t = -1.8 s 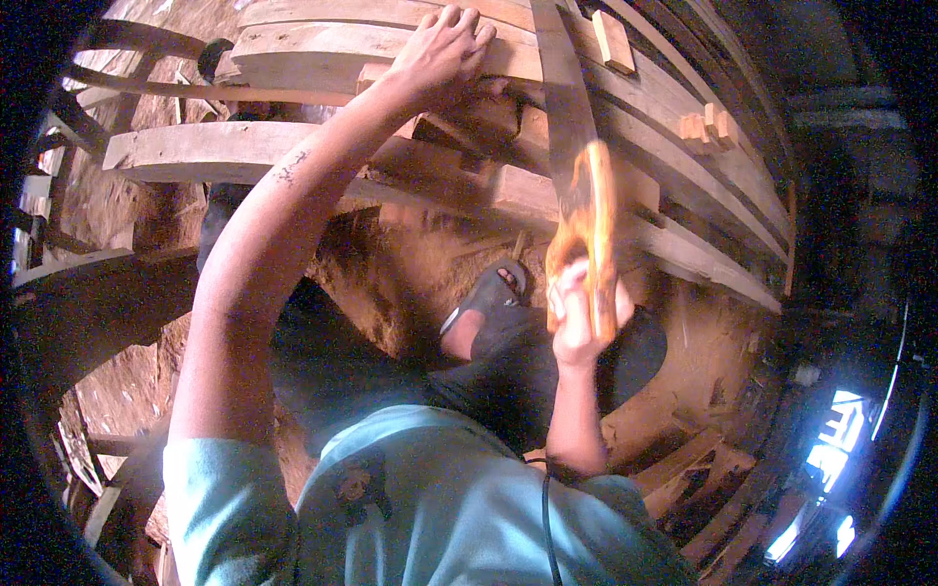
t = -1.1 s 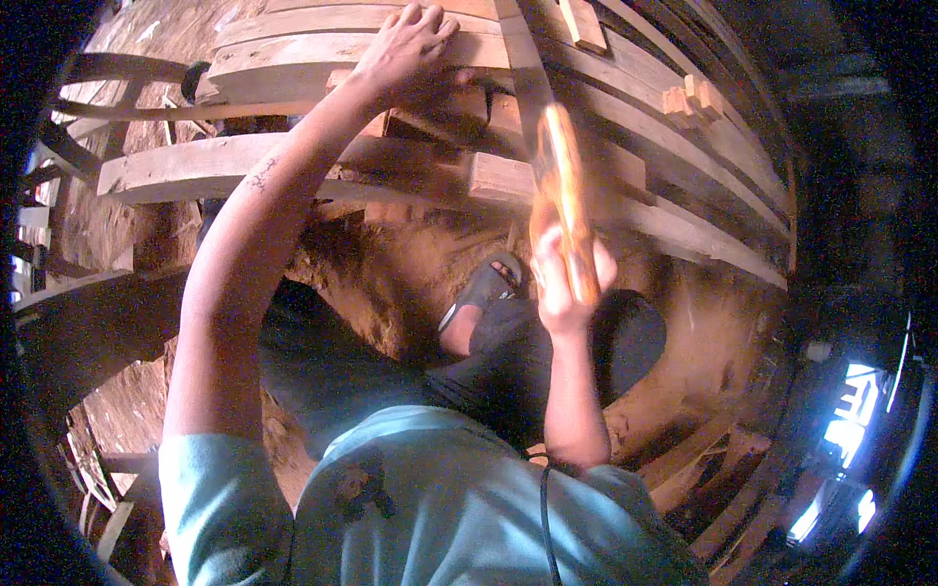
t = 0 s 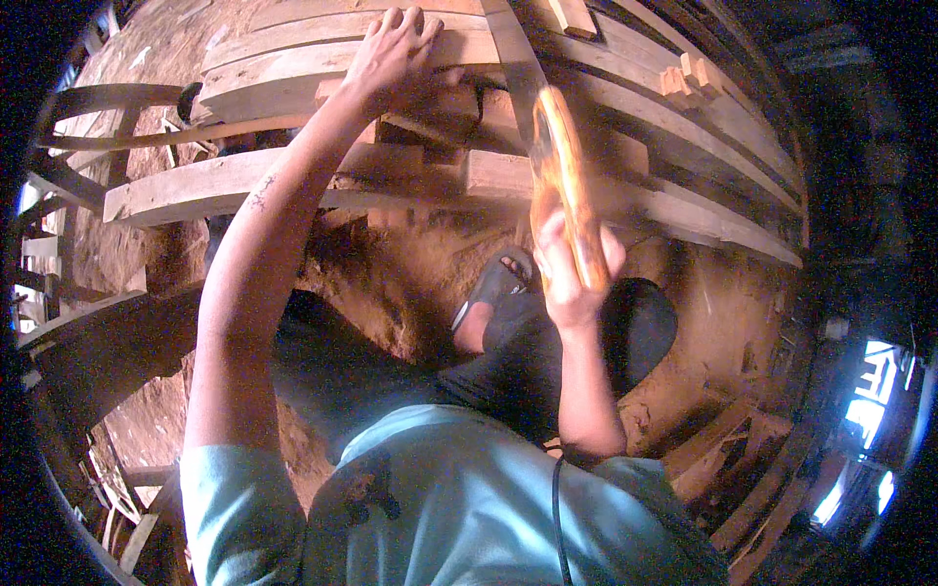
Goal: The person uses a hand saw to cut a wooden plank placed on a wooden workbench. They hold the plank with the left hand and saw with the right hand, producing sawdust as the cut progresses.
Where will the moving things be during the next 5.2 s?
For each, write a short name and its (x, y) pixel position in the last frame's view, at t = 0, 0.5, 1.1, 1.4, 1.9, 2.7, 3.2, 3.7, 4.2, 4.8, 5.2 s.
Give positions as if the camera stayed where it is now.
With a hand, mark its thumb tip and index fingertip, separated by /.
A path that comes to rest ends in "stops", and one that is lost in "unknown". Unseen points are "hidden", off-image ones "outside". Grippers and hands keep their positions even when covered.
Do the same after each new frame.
hand saw with orange handle: (539, 105) (554, 181) (541, 117) (533, 95) (541, 114) (563, 218) (527, 75) (535, 74) (568, 214) (537, 84) (554, 126)
short wooden plank: (454, 44) (459, 48) (464, 55) (462, 54) (465, 54) (458, 44) (465, 53) (464, 52) (476, 61) stops
left hand: (448, 65)/(435, 19) (449, 63)/(441, 22) (453, 73)/(447, 30) (454, 76)/(447, 32) (455, 76)/(443, 27) (433, 52)/(433, 23) (465, 71)/(444, 27) (463, 72)/(447, 24) (468, 78)/(460, 32) (473, 84)/(455, 33) (476, 88)/(465, 33)
right hand: (545, 226)/(542, 228) (553, 321)/(553, 315) (542, 252)/(539, 244) (537, 220)/(534, 218) (549, 251)/(542, 245) (587, 349)/(584, 349) (536, 183)/(538, 188) (539, 188)/(537, 186) (572, 353)/(574, 346) (534, 206)/(537, 211) (558, 261)/(553, 251)

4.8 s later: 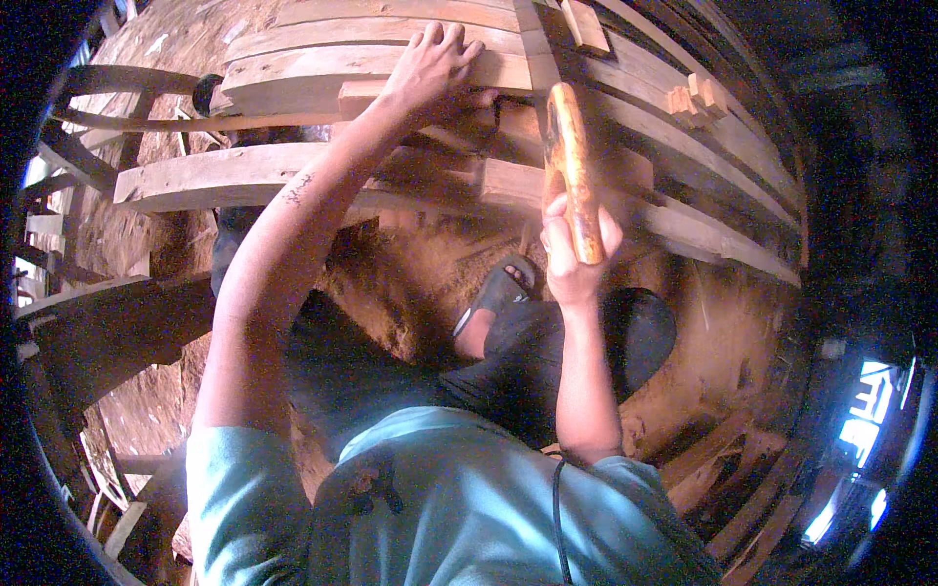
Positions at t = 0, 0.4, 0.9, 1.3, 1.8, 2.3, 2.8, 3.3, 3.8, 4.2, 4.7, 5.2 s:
hand saw with orange handle: (554, 97) (569, 137) (570, 125) (557, 120) (570, 158) (582, 213) (576, 159) (551, 144) (570, 163) stops
short wooden plank: (492, 70) (494, 74) (485, 52) (473, 51) (464, 42) (461, 40) (457, 31) (450, 16) (452, 26) (429, 20) (438, 42) (428, 47)
left hand: (489, 93)/(474, 42) (491, 98)/(483, 43) (463, 59)/(466, 29) (452, 64)/(456, 29) (462, 65)/(447, 21) (436, 49)/(442, 24) (470, 56)/(444, 25) (448, 38)/(428, 10) (458, 48)/(438, 26) (432, 41)/(409, 13) (426, 55)/(419, 41) (438, 65)/(400, 39)
right hand: (544, 215)/(547, 219) (565, 268)/(560, 259) (581, 251)/(577, 249) (559, 245)/(560, 242) (583, 285)/(581, 285) (599, 347)/(596, 339) (593, 301)/(594, 297) (570, 263)/(592, 242) (571, 304)/(617, 259) (690, 528)/(724, 497) (794, 512)/(781, 512) (878, 362)/(851, 407)

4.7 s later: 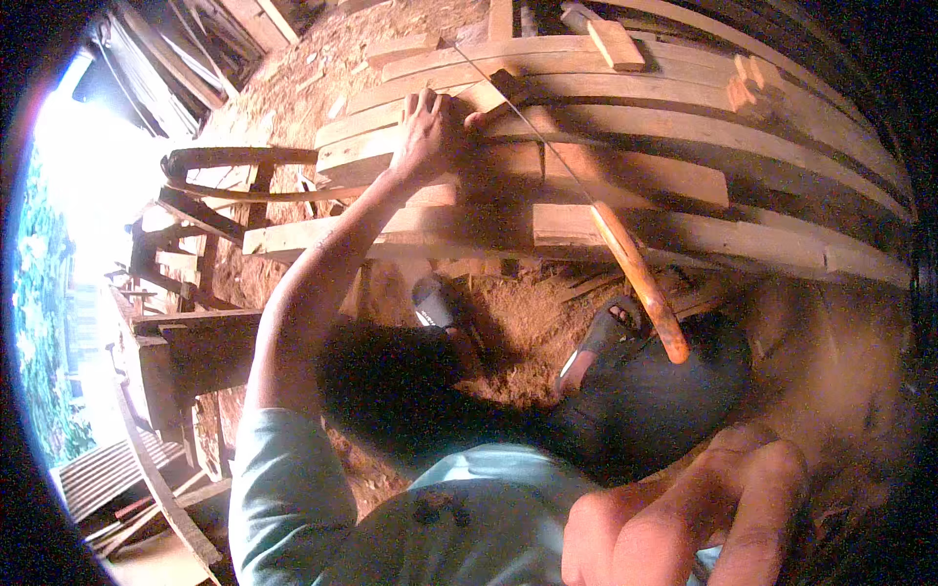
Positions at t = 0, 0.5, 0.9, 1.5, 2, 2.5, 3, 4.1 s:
hand saw with orange handle: (589, 196) (589, 196) (589, 196) (589, 196) (589, 196) (562, 221) (526, 173) (516, 175)
short wooden plank: (475, 103) (459, 112) (460, 106) (458, 111) (462, 111) (464, 112) (464, 114) (481, 154)
left hand: (467, 117)/(458, 106) (472, 127)/(435, 112) (459, 123)/(442, 114) (450, 128)/(439, 119) (466, 125)/(443, 114) (469, 129)/(441, 113) (467, 129)/(440, 107) (494, 173)/(462, 140)
right hand: outside (803, 518)/outside (849, 481)/(781, 483) (665, 349)/(676, 313) (638, 356)/(697, 310) (603, 357)/(643, 326) (580, 300)/(587, 291) (586, 359)/(590, 352)

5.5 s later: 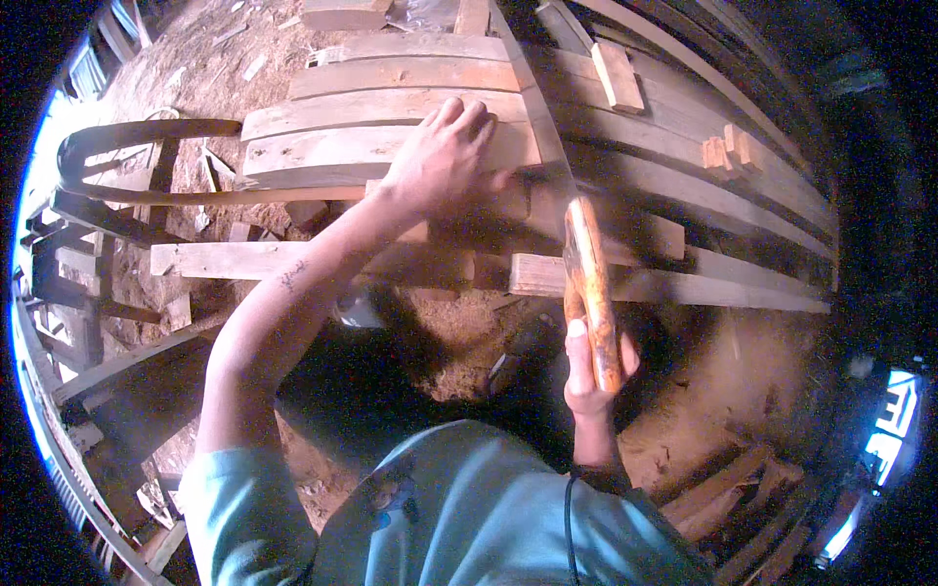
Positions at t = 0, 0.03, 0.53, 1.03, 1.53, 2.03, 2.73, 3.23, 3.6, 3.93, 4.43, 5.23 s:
hand saw with orange handle: (572, 205) (575, 212) (580, 187) (577, 193) (570, 169) (578, 135) (577, 135) (653, 144) (645, 168) (618, 177) (608, 175) (560, 160)
short wooden plank: (498, 146) (502, 146) (505, 141) (509, 147) (510, 145) (506, 134) (496, 129) (478, 99) (490, 119) (495, 128) (481, 130) (481, 129)
left hand: (508, 171)/(492, 123) (507, 169)/(491, 122) (503, 158)/(489, 109) (509, 163)/(490, 114) (504, 164)/(495, 113) (510, 155)/(486, 116) (497, 149)/(481, 108) (478, 122)/(460, 76) (469, 128)/(488, 91) (469, 142)/(484, 109) (483, 158)/(473, 109) (487, 149)/(469, 107)
right hand: (574, 339)/(577, 335) (574, 338)/(578, 332) (575, 318)/(579, 308) (578, 323)/(578, 313) (576, 286)/(578, 282) (588, 233)/(587, 250) (590, 220)/(583, 254) (651, 242)/(651, 253) (651, 267)/(651, 274) (630, 296)/(632, 302) (613, 291)/(611, 287) (570, 283)/(575, 273)

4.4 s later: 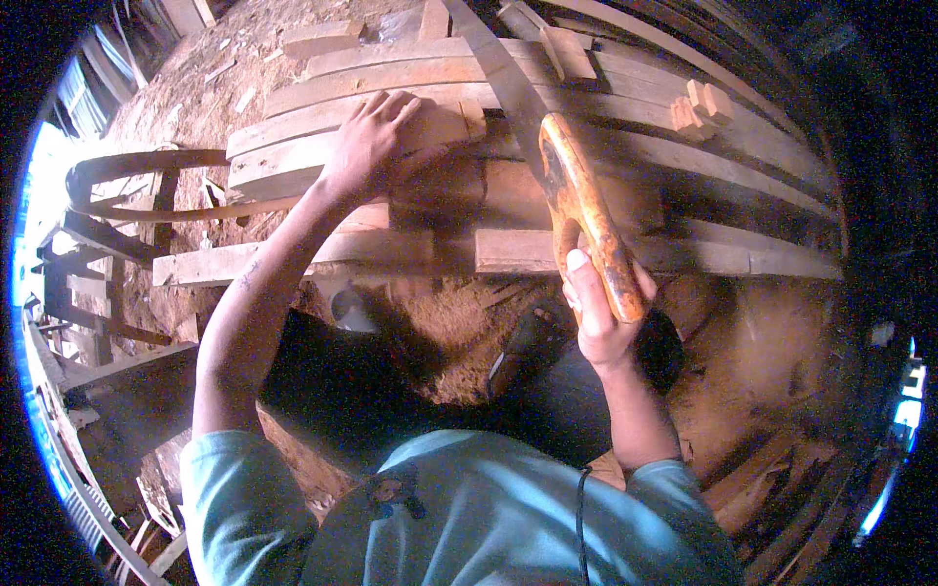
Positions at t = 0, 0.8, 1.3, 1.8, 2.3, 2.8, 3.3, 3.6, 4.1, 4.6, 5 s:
hand saw with orange handle: (542, 135) (502, 133) (503, 135) (513, 155) (504, 149) (496, 137) (525, 179) (528, 192) (502, 154) (499, 126) (525, 181)
left hand: (439, 151)/(425, 108) (443, 143)/(422, 107) (445, 144)/(420, 104) (413, 135)/(414, 100) (434, 137)/(429, 96) (433, 136)/(423, 104) (433, 144)/(415, 104) (431, 143)/(415, 99) (438, 159)/(427, 104) (445, 159)/(433, 106) (440, 148)/(427, 101)
right hand: (574, 255)/(573, 253) (533, 257)/(536, 246) (539, 250)/(540, 253) (536, 274)/(539, 271) (524, 264)/(532, 273) (508, 249)/(516, 256) (538, 290)/(542, 297) (534, 304)/(538, 306) (510, 261)/(516, 265) (514, 230)/(514, 235) (534, 300)/(537, 297)

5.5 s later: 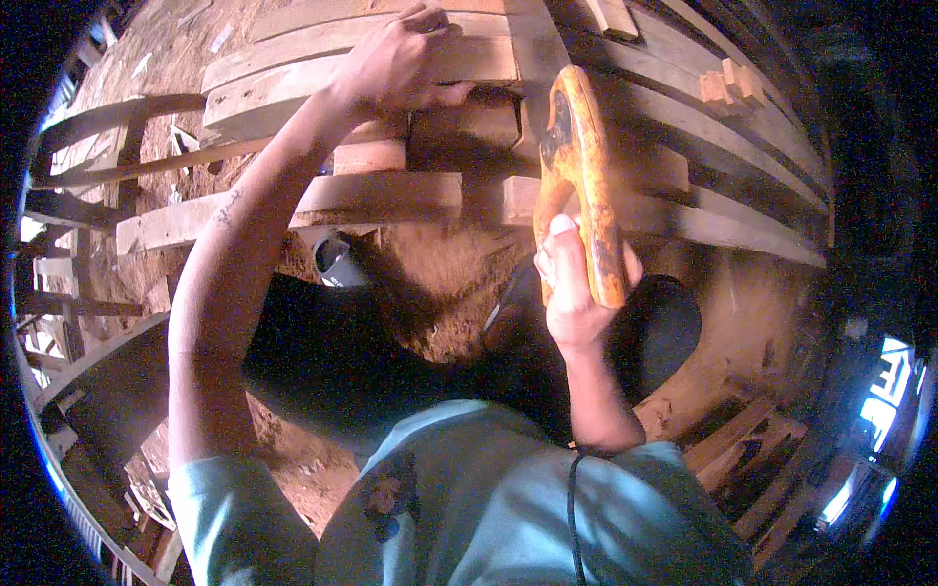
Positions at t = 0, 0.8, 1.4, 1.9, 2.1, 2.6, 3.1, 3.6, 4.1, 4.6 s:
hand saw with orange handle: (557, 94) (580, 180) (579, 194) (536, 26) (577, 142) (549, 98) (604, 216) (544, 87) (563, 113) (590, 163)
short wooden plank: (472, 60) (464, 41) (457, 38) (462, 41) (456, 34) (450, 40) (458, 37) (454, 47) (457, 26) (444, 17)
left hand: (454, 78)/(456, 51) (463, 62)/(453, 26) (447, 59)/(443, 38) (461, 69)/(449, 28) (454, 58)/(440, 24) (455, 68)/(438, 32) (453, 65)/(438, 30) (448, 74)/(442, 28) (450, 55)/(446, 29) (446, 64)/(438, 27)
right hand: (553, 223)/(557, 227) (584, 315)/(589, 311) (590, 334)/(596, 333) (553, 112)/(552, 111) (591, 279)/(597, 283) (560, 231)/(562, 239) (616, 358)/(622, 355) (555, 206)/(554, 212) (567, 248)/(570, 251) (608, 300)/(612, 298)

